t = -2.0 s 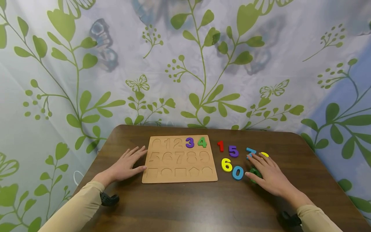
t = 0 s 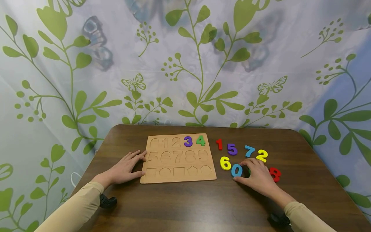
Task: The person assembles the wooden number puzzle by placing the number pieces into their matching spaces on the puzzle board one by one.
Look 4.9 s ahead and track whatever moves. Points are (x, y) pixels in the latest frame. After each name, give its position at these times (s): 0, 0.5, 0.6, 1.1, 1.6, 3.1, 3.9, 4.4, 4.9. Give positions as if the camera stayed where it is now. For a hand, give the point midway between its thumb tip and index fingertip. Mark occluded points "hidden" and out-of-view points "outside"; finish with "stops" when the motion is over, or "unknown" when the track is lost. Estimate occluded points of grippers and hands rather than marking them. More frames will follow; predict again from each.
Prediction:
blue wooden number 0: (237, 171) (237, 170) (237, 170) (237, 170) (237, 170) (181, 144) (162, 144) (157, 143) (155, 143)
right hand: (240, 172) (240, 171) (240, 171) (240, 171) (240, 170) (184, 145) (164, 145) (159, 144) (157, 143)

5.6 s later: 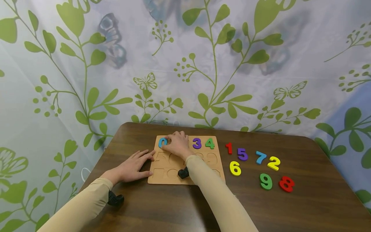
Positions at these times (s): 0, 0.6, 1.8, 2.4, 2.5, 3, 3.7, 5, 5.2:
right hand: (165, 143) (179, 134) (239, 143) (244, 149) (245, 150) (247, 153) (240, 150) (234, 149) (234, 148)

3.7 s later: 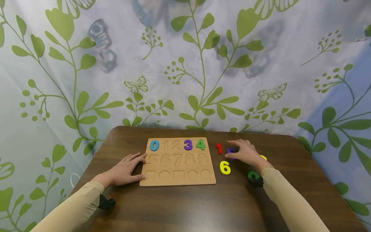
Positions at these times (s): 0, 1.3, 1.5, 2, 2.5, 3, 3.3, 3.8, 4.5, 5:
red wooden number 1: (219, 149) (219, 149) (219, 148) (219, 148) (220, 148) (220, 148) (219, 148) (219, 147) (190, 141) (176, 142)
right hand: (230, 149) (223, 148) (223, 148) (223, 149) (223, 149) (223, 149) (223, 149) (222, 147) (194, 141) (179, 143)

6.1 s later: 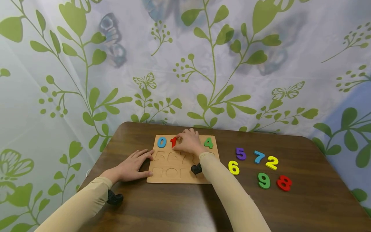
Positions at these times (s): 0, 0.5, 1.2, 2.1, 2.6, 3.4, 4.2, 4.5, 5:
right hand: (176, 144) (176, 143) (184, 135) (240, 137) (265, 147) (275, 159) (283, 166) (282, 167) (280, 165)

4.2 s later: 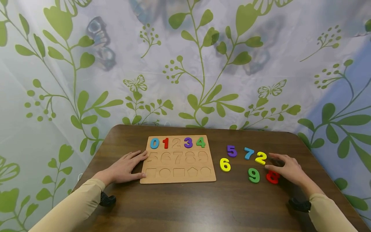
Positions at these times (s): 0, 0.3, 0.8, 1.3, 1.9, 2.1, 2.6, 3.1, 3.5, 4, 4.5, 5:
yellow wooden number 2: (261, 158) (261, 158) (261, 158) (261, 158) (261, 158) (261, 158) (261, 158) (261, 157) (259, 151) (234, 139) (213, 136) (199, 136)
right hand: (271, 160) (271, 161) (268, 159) (267, 159) (266, 159) (266, 159) (267, 159) (267, 159) (265, 152) (239, 141) (217, 137) (204, 138)

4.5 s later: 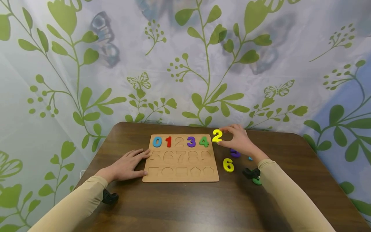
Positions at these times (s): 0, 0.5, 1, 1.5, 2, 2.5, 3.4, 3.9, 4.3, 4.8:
yellow wooden number 2: (217, 136) (203, 136) (191, 138) (185, 138) (181, 140) stops
right hand: (221, 137) (207, 138) (195, 139) (189, 139) (185, 141) (182, 142) (183, 142) (184, 138) (197, 136) (218, 141)

